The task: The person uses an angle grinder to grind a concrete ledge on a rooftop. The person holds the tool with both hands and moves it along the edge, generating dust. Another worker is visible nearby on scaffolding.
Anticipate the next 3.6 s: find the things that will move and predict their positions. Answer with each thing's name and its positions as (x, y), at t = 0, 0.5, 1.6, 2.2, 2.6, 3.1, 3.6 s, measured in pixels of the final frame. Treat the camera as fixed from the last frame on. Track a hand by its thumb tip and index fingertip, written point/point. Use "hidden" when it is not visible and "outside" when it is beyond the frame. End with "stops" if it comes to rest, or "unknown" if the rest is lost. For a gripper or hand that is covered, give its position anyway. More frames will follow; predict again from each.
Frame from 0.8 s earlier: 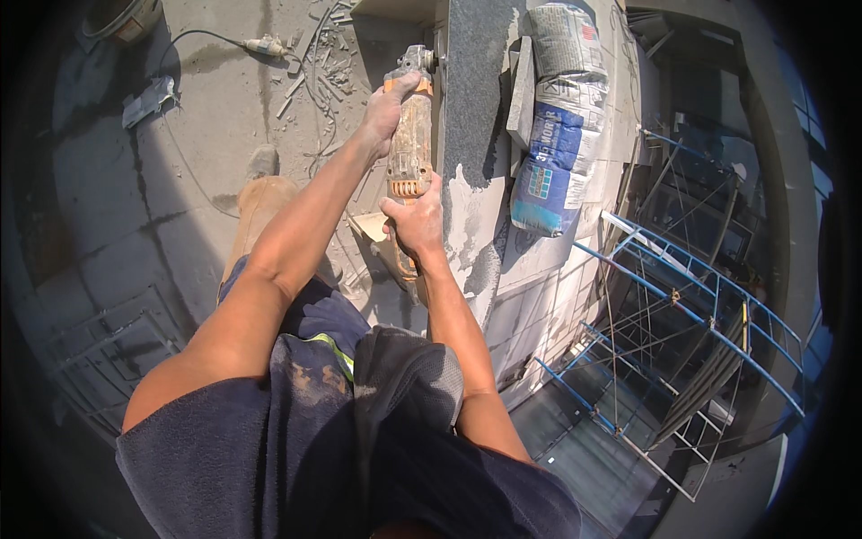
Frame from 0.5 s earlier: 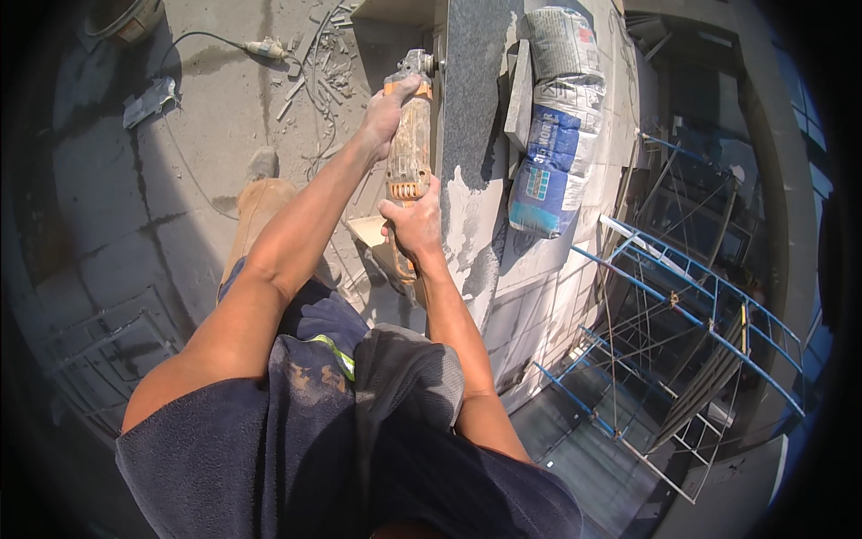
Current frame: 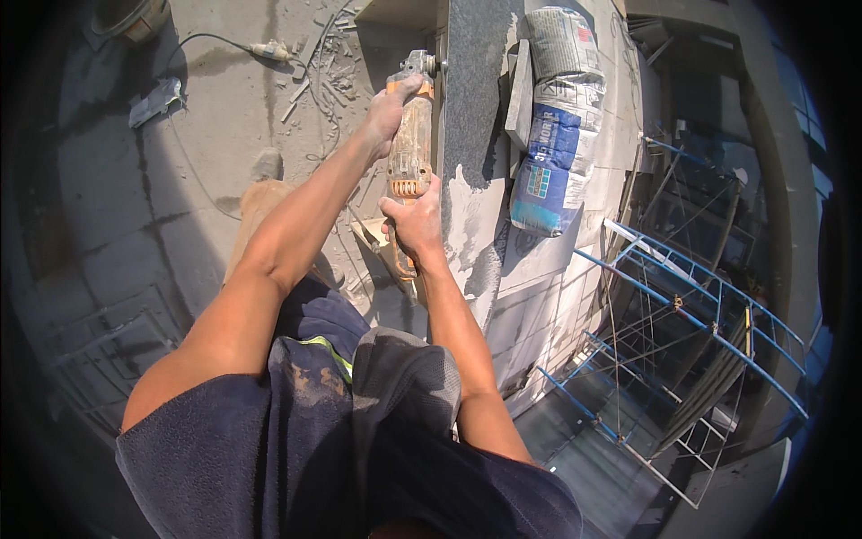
dusty orange angle grinder: (411, 152) (412, 147) (408, 150) (405, 162) (409, 151) (405, 175) (408, 156)
left hand: (418, 74)/(424, 89) (419, 71)/(425, 88) (420, 72)/(425, 88) (417, 83)/(423, 100) (419, 74)/(425, 94) (415, 94)/(421, 110) (418, 78)/(424, 98)
right hand: (383, 200)/(415, 175) (382, 193)/(413, 169) (379, 196)/(410, 174) (376, 209)/(408, 185) (380, 199)/(410, 176) (376, 223)/(409, 197) (378, 203)/(409, 182)

